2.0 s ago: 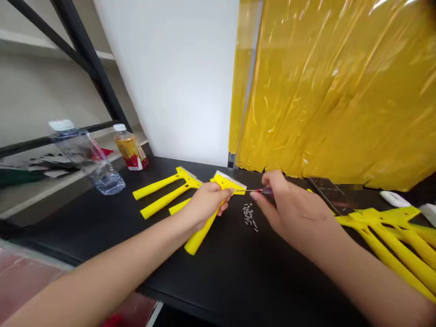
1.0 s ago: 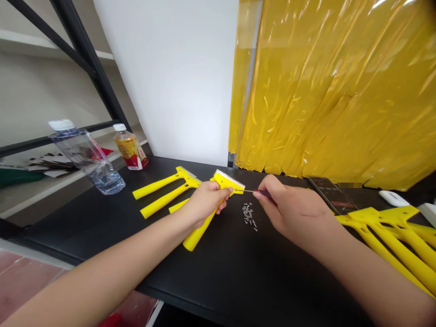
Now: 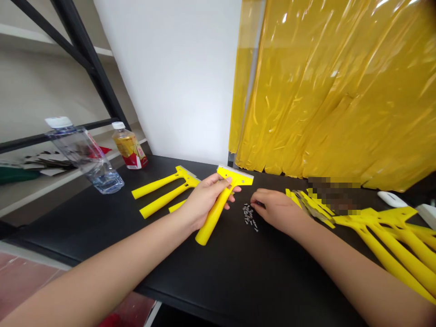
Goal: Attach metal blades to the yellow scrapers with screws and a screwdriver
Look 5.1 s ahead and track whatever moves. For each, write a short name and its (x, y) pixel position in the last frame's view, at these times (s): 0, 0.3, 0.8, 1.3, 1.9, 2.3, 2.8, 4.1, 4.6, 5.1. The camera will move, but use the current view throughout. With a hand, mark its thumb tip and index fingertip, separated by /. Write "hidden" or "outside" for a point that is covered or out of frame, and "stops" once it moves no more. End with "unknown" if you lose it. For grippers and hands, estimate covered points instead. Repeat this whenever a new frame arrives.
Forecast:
yellow scraper with fitted blade: (219, 205) (230, 213) (228, 215) (228, 215) (223, 203) (219, 196) (220, 199) (219, 199) (219, 198) (223, 219)
small metal screw: hidden hidden hidden hidden hidden hidden hidden (255, 203) (254, 202) (245, 191)
left hand: (234, 180)/(232, 183) (251, 197)/(252, 207) (252, 204)/(253, 215) (252, 203)/(251, 214) (241, 184)/(237, 184) (230, 173)/(226, 179) (238, 180)/(233, 180) (236, 178)/(232, 180) (236, 178)/(231, 181) (245, 201)/(239, 203)
right hand: (253, 206)/(252, 210) (253, 196)/(254, 200) (259, 187)/(248, 196) (258, 188)/(246, 200) (265, 180)/(254, 187) (266, 178)/(267, 186) (268, 176)/(267, 186) (266, 180)/(267, 187) (265, 179)/(267, 186) (276, 178)/(273, 182)

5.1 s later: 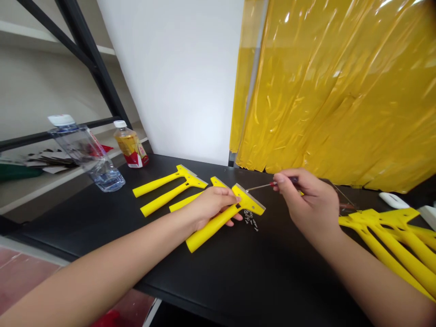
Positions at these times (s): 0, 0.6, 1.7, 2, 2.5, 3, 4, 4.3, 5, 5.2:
yellow scraper with fitted blade: (223, 218) (224, 220) (225, 221) (224, 220) (224, 220) (223, 220) (212, 205) stops
small red-handled screwdriver: (275, 183) (267, 190) (267, 190) (266, 192) (266, 192) (265, 192) (252, 189) stops
small metal screw: (246, 191) (241, 196) (242, 196) (242, 196) (241, 194) (240, 198) (228, 180) (228, 181) hidden hidden
left hand: (246, 200)/(240, 203) (248, 202)/(242, 206) (247, 203)/(241, 206) (247, 204)/(243, 205) (246, 201)/(242, 203) (246, 202)/(240, 205) (233, 184)/(226, 187) stops
right hand: (277, 177)/(274, 181) (267, 184)/(267, 190) (267, 186)/(268, 191) (265, 188)/(266, 192) (268, 187)/(267, 192) (266, 188)/(266, 191) (256, 195)/(259, 199) (257, 193)/(260, 195) (254, 195)/(256, 190) (256, 192)/(257, 190)

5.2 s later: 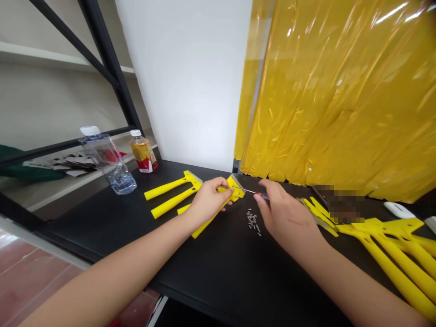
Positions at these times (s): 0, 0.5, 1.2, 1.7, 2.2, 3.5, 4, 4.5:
yellow scraper with fitted blade: (217, 209) (215, 209) (212, 201) (196, 208) stops
small red-handled screwdriver: (255, 193) (254, 194) (270, 183) (345, 208) hidden (304, 201) (300, 197) (296, 196)
yellow scraper handle: (381, 262) (381, 262) (381, 262) (381, 262) hidden (239, 216) (235, 219) (237, 220)
left hand: (235, 190)/(229, 192) (234, 188)/(228, 191) (225, 193)/(228, 179) (224, 200)/(226, 191) (245, 199)/(247, 197) (258, 192)/(251, 200) (259, 194)/(246, 201) (258, 193)/(247, 201)
right hand: (259, 197)/(260, 195) (257, 199)/(258, 201) (274, 194)/(273, 195) (338, 210)/(358, 221) unknown

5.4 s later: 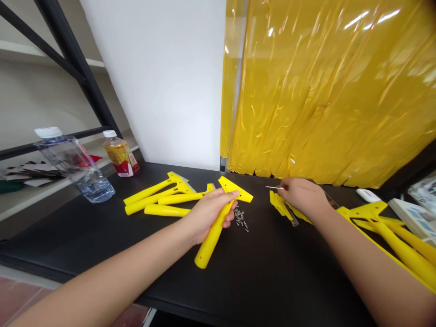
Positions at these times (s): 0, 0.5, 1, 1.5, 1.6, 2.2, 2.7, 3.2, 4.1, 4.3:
small red-handled screwdriver: (279, 188) (284, 179) (274, 177) hidden hidden hidden (264, 184) (267, 186) (273, 191) (289, 182)
yellow scraper handle: (217, 222) (217, 226) (218, 227) (219, 232) (219, 233) (217, 235) (219, 226) (214, 226) (208, 224) (210, 218)
silver metal blade: hidden (289, 200) (269, 200) (255, 210) (254, 211) (254, 216) (244, 191) (242, 197) (236, 193) (236, 189)
left hand: (242, 192)/(232, 200) (244, 196)/(236, 205) (246, 199)/(239, 207) (254, 210)/(246, 220) (253, 210)/(246, 220) (251, 209)/(241, 225) (245, 196)/(243, 203) (244, 195)/(235, 209) (240, 193)/(229, 209) (237, 188)/(228, 203)
right hand: (282, 189)/(284, 195) (284, 182)/(284, 187) (265, 182)/(268, 190) (248, 201)/(248, 200) (248, 201)/(250, 204) (248, 203)/(254, 212) (257, 188)/(263, 195) (245, 202)/(249, 207) (257, 188)/(253, 196) (273, 183)/(265, 182)

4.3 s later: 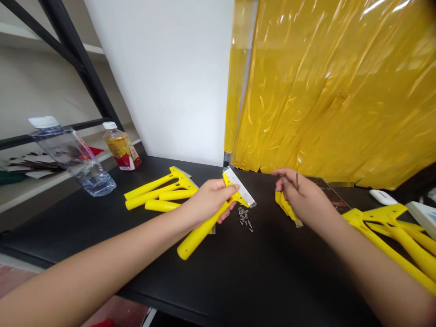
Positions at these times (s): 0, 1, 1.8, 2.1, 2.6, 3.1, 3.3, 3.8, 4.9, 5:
small red-handled screwdriver: (298, 182) (279, 188) (271, 197) (268, 194) (272, 195) (268, 196) (267, 194) (266, 198) hidden hidden
yellow scraper handle: (213, 219) (210, 230) (213, 234) (213, 234) (213, 234) (214, 235) (215, 233) (215, 234) (212, 226) (212, 226)
silver metal blade: (240, 187) (242, 198) (237, 185) (238, 184) hidden hidden hidden (251, 202) (237, 183) (238, 184)
yellow plastic clamp plate: hidden (280, 199) (248, 204) (249, 203) (248, 205) (247, 204) (247, 204) (246, 205) (233, 186) (234, 188)
left hand: (242, 186)/(232, 202) (244, 196)/(235, 211) (246, 200)/(240, 216) (252, 202)/(243, 216) (248, 210)/(242, 217) (252, 211)/(242, 217) (252, 211)/(241, 216) (249, 210)/(242, 217) (237, 189)/(233, 202) (236, 188)/(233, 201)
right hand: (280, 181)/(271, 180) (272, 199)/(281, 201) (243, 208)/(254, 209) (246, 202)/(254, 210) (248, 202)/(251, 207) (246, 204)/(252, 211) (246, 202)/(252, 212) (246, 205)/(251, 212) (262, 190)/(263, 202) (257, 194)/(257, 208)

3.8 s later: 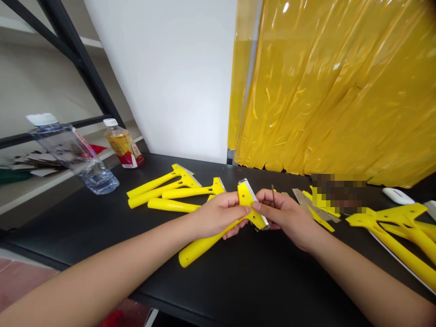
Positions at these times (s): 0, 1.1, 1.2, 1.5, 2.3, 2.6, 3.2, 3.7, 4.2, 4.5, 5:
yellow scraper handle: (219, 234) (216, 226) (217, 226) (219, 217) (217, 221) (218, 222) (217, 223) (221, 218) (222, 221) stops
silver metal blade: (257, 201) (242, 180) (244, 182) (242, 178) (245, 176) (247, 179) (245, 179) (246, 176) (248, 176) (246, 175) (244, 173)
yellow plastic clamp plate: (252, 204) (238, 184) (240, 187) (238, 184) (242, 182) (244, 185) (241, 185) (242, 181) (244, 182) (242, 182) (240, 180)
left hand: (255, 209)/(247, 216) (242, 187)/(238, 200) (241, 186)/(238, 200) (243, 185)/(237, 198) (242, 183)/(242, 195) (242, 185)/(242, 196) (240, 185)/(239, 194) (243, 185)/(239, 192) (248, 189)/(244, 196) (248, 189)/(245, 194) (250, 183)/(246, 194)
right hand: (252, 204)/(257, 211) (270, 189)/(270, 201) (263, 193)/(263, 207) (268, 190)/(263, 204) (265, 196)/(259, 197) (265, 199)/(260, 197) (262, 198)/(257, 193) (266, 200)/(260, 191) (266, 202)/(260, 194) (265, 203)/(259, 195) (260, 205)/(254, 197)

